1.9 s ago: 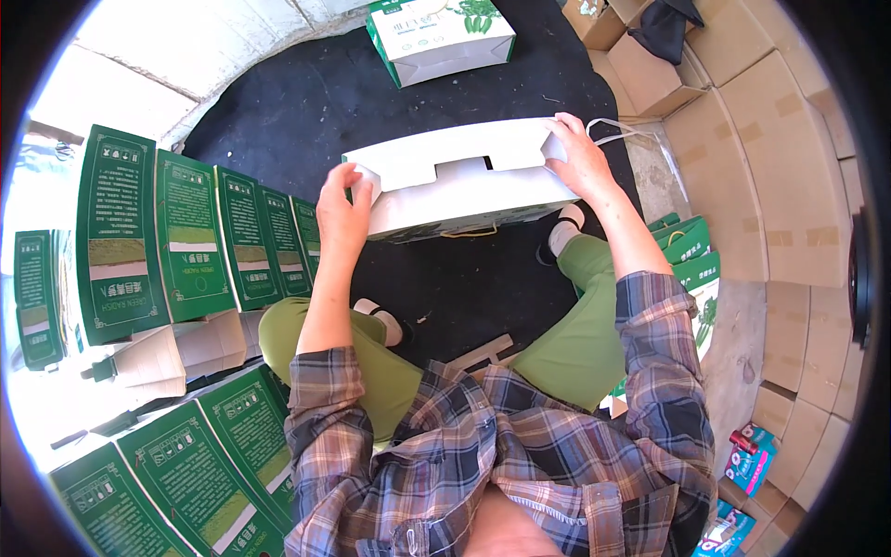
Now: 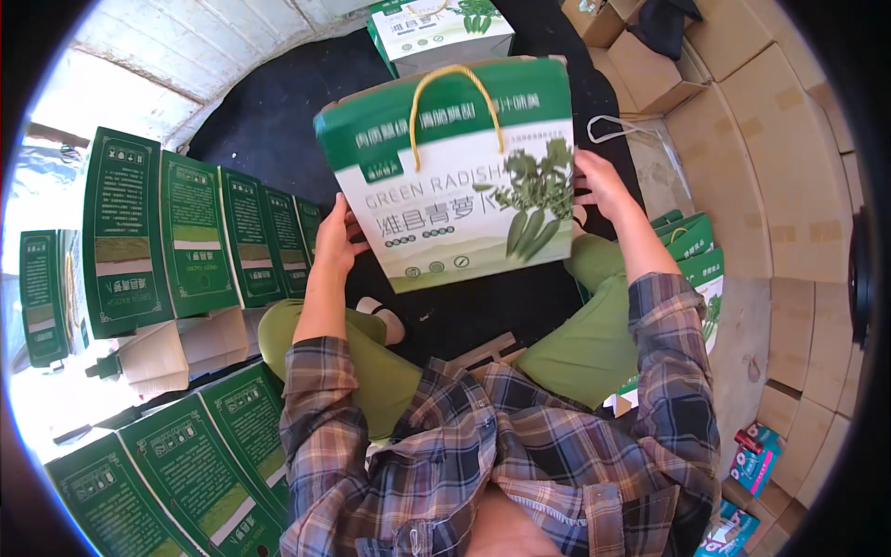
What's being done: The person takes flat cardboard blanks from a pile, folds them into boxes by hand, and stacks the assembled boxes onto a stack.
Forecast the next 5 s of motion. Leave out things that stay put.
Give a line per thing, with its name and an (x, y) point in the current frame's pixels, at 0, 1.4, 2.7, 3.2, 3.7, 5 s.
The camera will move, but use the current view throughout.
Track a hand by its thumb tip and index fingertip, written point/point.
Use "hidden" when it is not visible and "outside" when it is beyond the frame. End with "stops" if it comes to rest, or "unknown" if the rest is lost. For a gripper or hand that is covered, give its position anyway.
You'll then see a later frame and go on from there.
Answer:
green and white radish gift box: (452, 174) (454, 217) (456, 215) stops
left hand: (343, 194)/(359, 199) (350, 197)/(341, 194) (402, 258)/(395, 226) (397, 244)/(401, 219) (411, 269)/(412, 223) (457, 259)/(434, 225)
right hand: (573, 149)/(563, 156) (557, 226)/(563, 189) (532, 195)/(533, 181) (539, 252)/(523, 201) (542, 245)/(523, 203) (547, 205)/(535, 165)

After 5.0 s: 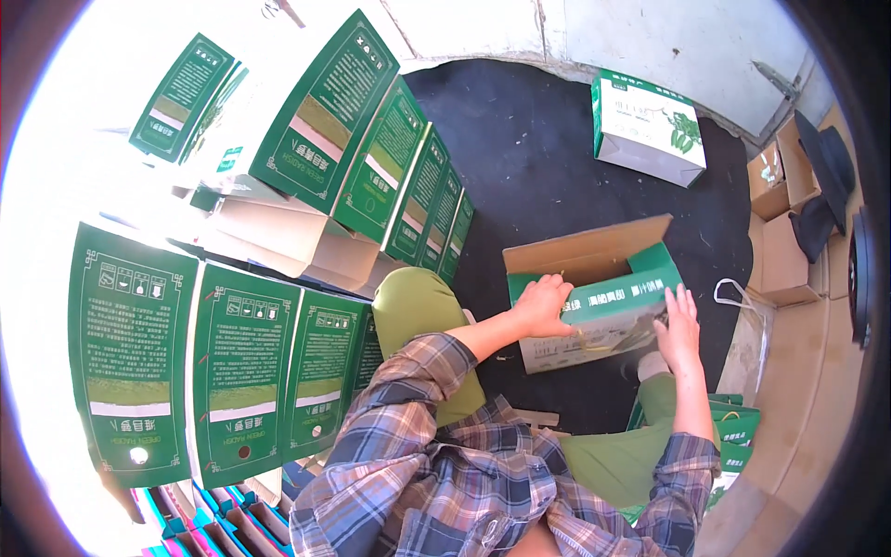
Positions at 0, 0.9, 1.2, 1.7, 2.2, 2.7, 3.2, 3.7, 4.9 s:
green and white radish gift box: (592, 298) (538, 51) (227, 20) (241, 55) (240, 62) (213, 99) (213, 99) (213, 99) hidden
stack of green boxes: (237, 369) (237, 369) (237, 369) (237, 369) (237, 369) (237, 369) (237, 369) (253, 377) (276, 372)
left hand: (570, 329)/(569, 290) outside (106, 44)/(141, 17) (136, 93)/(160, 80) (125, 105)/(135, 93) (402, 313)/(406, 307) (447, 358)/(438, 343) (433, 375)/(417, 360) (397, 355)/(384, 338)
right hand: (660, 330)/(670, 292) (713, 293)/(717, 276) (696, 297)/(699, 277) (689, 300)/(692, 279) (686, 300)/(688, 279) (682, 303)/(684, 283) (670, 303)/(669, 281) (654, 287)/(651, 266) (690, 311)/(691, 299)

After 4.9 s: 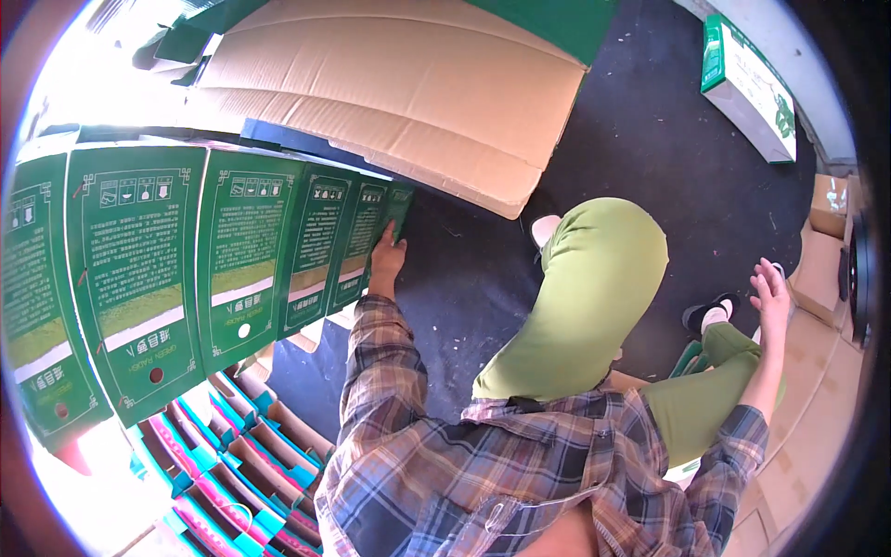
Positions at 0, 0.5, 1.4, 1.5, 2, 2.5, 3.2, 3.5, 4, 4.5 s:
stack of green boxes: (230, 265) (236, 263) (245, 248) (241, 248) (222, 269) stops
stack of green boxes: (397, 97) (397, 97) (397, 97) (397, 97) (397, 97) (434, 85) (355, 74) (315, 69) (292, 73) (264, 78)
left hand: (404, 240)/(390, 219) (397, 239)/(390, 223) (410, 226)/(385, 210) (415, 229)/(386, 215) (576, 241)/(574, 226) (605, 144)/(578, 115) (556, 101)/(541, 87) (522, 90)/(509, 77) (486, 84)/(470, 68) (458, 91)/(432, 72)
right hand: (762, 276)/(764, 260) (764, 262)/(764, 246) (777, 287)/(779, 270) (781, 286)/(783, 269) (791, 272)/(790, 254) (783, 294)/(786, 268) (773, 283)/(772, 258) (768, 273)/(766, 252) (764, 271)/(762, 249) (758, 266)/(755, 246)

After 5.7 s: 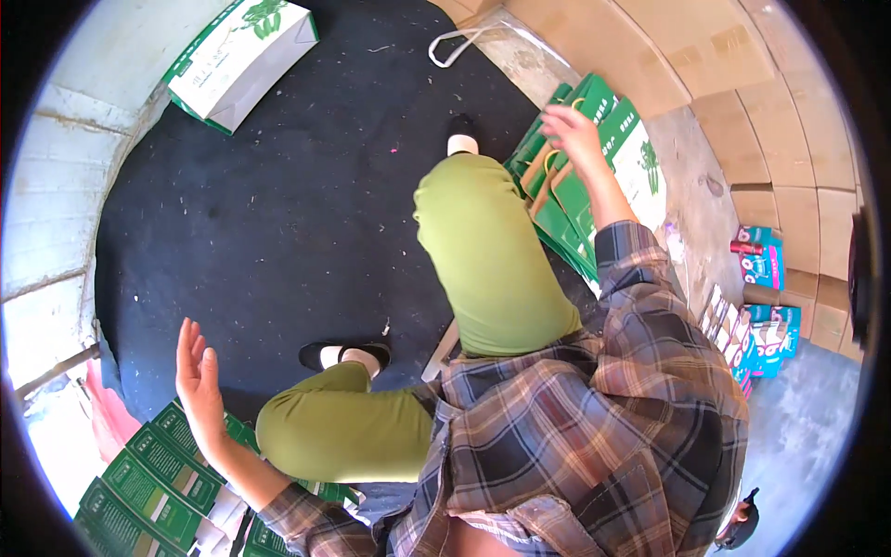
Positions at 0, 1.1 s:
flat green and white box blank: (624, 164) (640, 184)
left hand: (205, 351)/(186, 321) (303, 305)/(286, 269)
right hand: (548, 116)/(545, 108) (647, 224)/(639, 222)

